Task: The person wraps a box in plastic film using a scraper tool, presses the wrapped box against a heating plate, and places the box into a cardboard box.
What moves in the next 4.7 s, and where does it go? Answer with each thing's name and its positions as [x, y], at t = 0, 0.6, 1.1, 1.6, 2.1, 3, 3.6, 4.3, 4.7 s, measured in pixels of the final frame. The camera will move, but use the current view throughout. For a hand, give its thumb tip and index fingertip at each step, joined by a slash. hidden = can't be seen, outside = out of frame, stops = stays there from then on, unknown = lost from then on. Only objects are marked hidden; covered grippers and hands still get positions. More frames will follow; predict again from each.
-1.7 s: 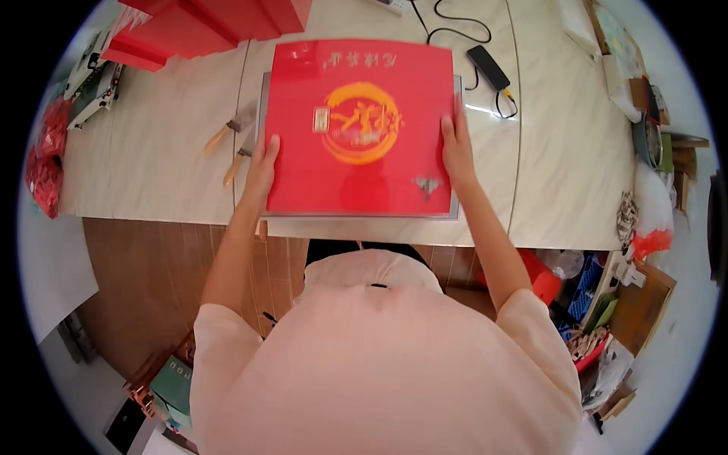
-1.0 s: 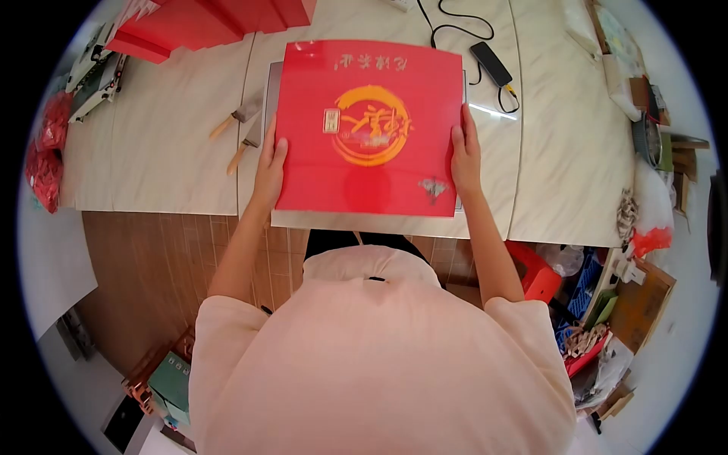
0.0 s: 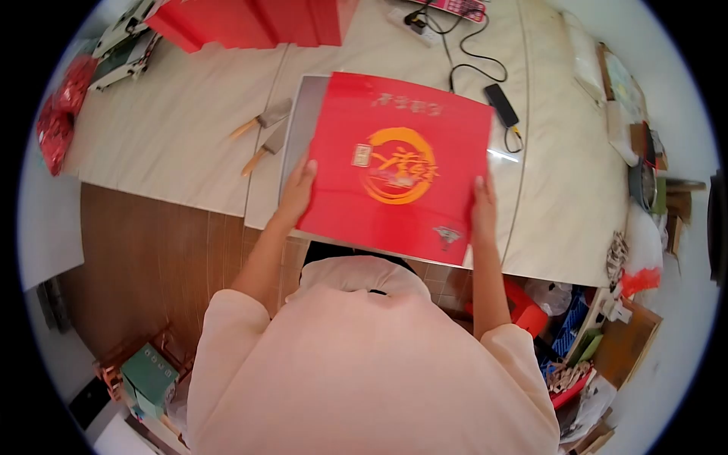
red gift box with gold emblem: [398, 165] [377, 164] [387, 134] [413, 88] [387, 156] [393, 183] [383, 174] [395, 117] [386, 162]
left hand: [309, 162]/[309, 151] [293, 157]/[294, 142] [310, 126]/[312, 115] [232, 109]/[263, 82] [266, 169]/[294, 161] [318, 176]/[316, 157] [304, 159]/[307, 147] [322, 94]/[317, 76] [307, 153]/[308, 137]
right hand: [480, 177]/[479, 162] [460, 172]/[456, 161] [469, 140]/[467, 133] [552, 175]/[543, 145] [491, 206]/[473, 191] [471, 206]/[475, 186] [473, 194]/[473, 180] [479, 126]/[479, 112] [465, 182]/[466, 166]

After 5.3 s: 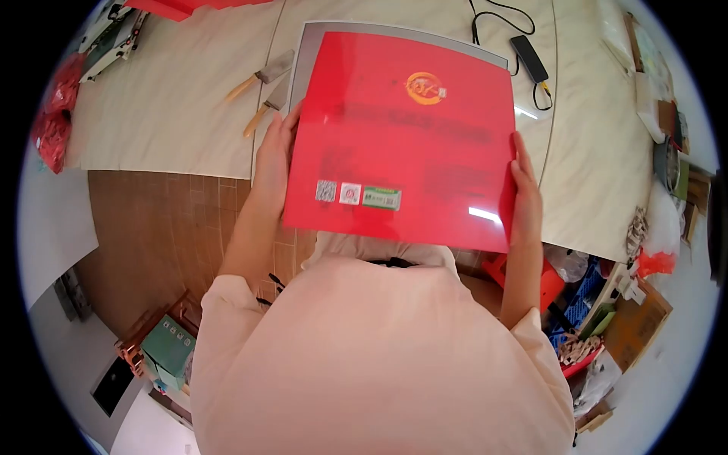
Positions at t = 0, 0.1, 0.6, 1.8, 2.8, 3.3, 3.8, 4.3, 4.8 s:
red gift box with gold emblem: [407, 136] [407, 135] [426, 59] [385, 225] [387, 190] [423, 122] [509, 203] [481, 217] [490, 192]
left hand: [280, 112]/[311, 104] [280, 106]/[312, 101] [216, 92]/[252, 54] [297, 257]/[311, 248] [293, 222]/[316, 214] [277, 248]/[217, 147] [307, 283]/[310, 342] [331, 298]/[372, 370] [305, 241]/[327, 319]
right hand: [516, 160]/[513, 135] [519, 156]/[513, 136] [601, 158]/[582, 124] [469, 274]/[459, 259] [480, 239]/[462, 229] [561, 243]/[559, 172] [651, 271]/[626, 179] [634, 226]/[604, 169] [634, 246]/[613, 196]

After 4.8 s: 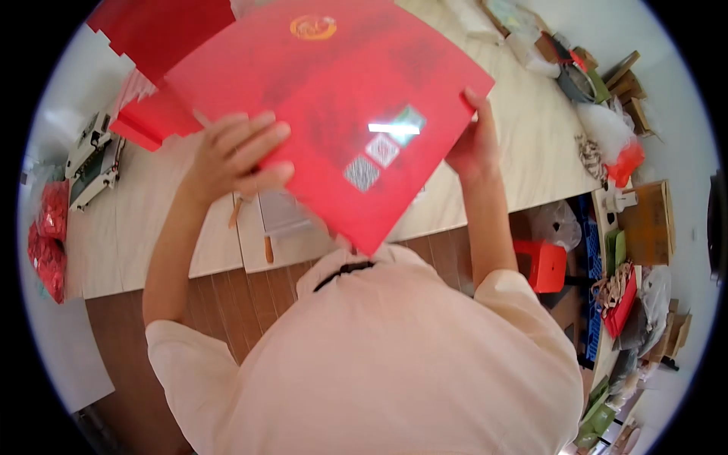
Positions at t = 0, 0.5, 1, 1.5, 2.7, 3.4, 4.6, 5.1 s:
red gift box with gold emblem: [336, 102] [364, 56] [393, 67] [299, 63] [330, 223] [332, 226] [444, 312] [501, 363]
left hand: [273, 162]/[285, 170] [257, 157]/[262, 163] [268, 124]/[287, 116] [216, 166]/[286, 116] [274, 261]/[297, 258] [276, 263]/[299, 257] [352, 344]/[356, 349] [430, 395]/[438, 404]
right hand: [472, 90]/[443, 86] [536, 131]/[505, 98] [535, 142]/[509, 113] [363, 158]/[405, 68] [366, 174]/[374, 151] [365, 173]/[374, 152] [538, 265]/[515, 242] [538, 365]/[532, 346]

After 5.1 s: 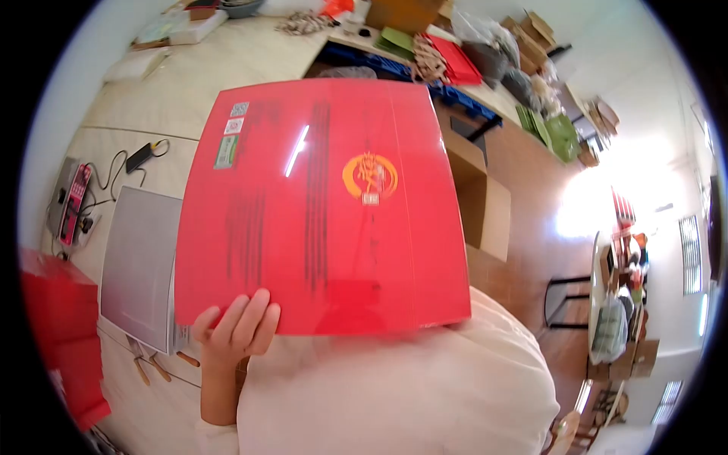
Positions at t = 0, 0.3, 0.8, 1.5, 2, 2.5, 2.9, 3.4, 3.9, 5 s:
red gift box with gold emblem: [324, 207] [395, 182] [418, 186] [448, 266] [453, 288] [444, 307] [443, 296] [437, 263] [411, 245] [349, 213]
large open cardboard box: [475, 199] [475, 199] [475, 199] [430, 209] [419, 232] [425, 236] [414, 231] [386, 241] [370, 232] [363, 232]
left hand: [268, 307]/[272, 306] [353, 210]/[360, 180] [389, 187]/[401, 159] [390, 208]/[382, 202] [392, 282]/[391, 290] [387, 205]/[385, 192] [358, 223]/[355, 217] [327, 281]/[315, 268] [335, 258]/[320, 240] [329, 263]/[315, 248]
right hand: [387, 162]/[372, 162] [428, 188]/[422, 190] [444, 216]/[451, 189] [449, 273]/[469, 278] [456, 300]/[471, 307] [443, 324]/[467, 322] [444, 312]/[466, 313] [448, 260]/[463, 266] [412, 246]/[431, 246] [350, 204]/[357, 202]

